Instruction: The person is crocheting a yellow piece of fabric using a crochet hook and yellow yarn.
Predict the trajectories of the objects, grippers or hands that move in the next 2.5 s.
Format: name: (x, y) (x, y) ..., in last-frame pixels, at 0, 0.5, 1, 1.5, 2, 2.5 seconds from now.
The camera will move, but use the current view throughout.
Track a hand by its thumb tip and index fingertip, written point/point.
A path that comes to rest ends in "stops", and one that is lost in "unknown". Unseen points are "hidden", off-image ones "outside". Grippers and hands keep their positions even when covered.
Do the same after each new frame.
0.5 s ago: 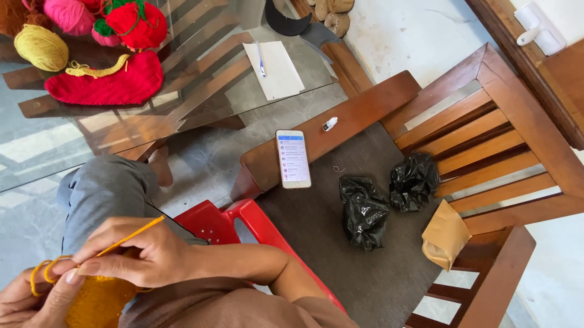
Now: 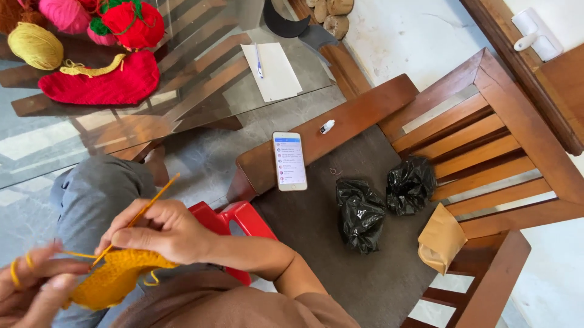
orange crochet hook: (136, 220) (136, 229) (218, 186) (229, 205) (188, 243) (183, 195)
yellow crocheted fabric piece: (114, 276) (122, 285) (183, 229) (176, 243) (137, 266) (145, 262)
left hand: (67, 276)/(71, 260) (16, 277)/(9, 261) (172, 222)/(92, 167) (184, 237)/(124, 170) (154, 233)/(80, 179) (137, 249)/(56, 187)
right hand: (117, 241)/(109, 239) (117, 253)/(107, 248) (190, 196)/(187, 190) (204, 206)/(204, 201) (156, 236)/(147, 229) (177, 196)/(170, 201)

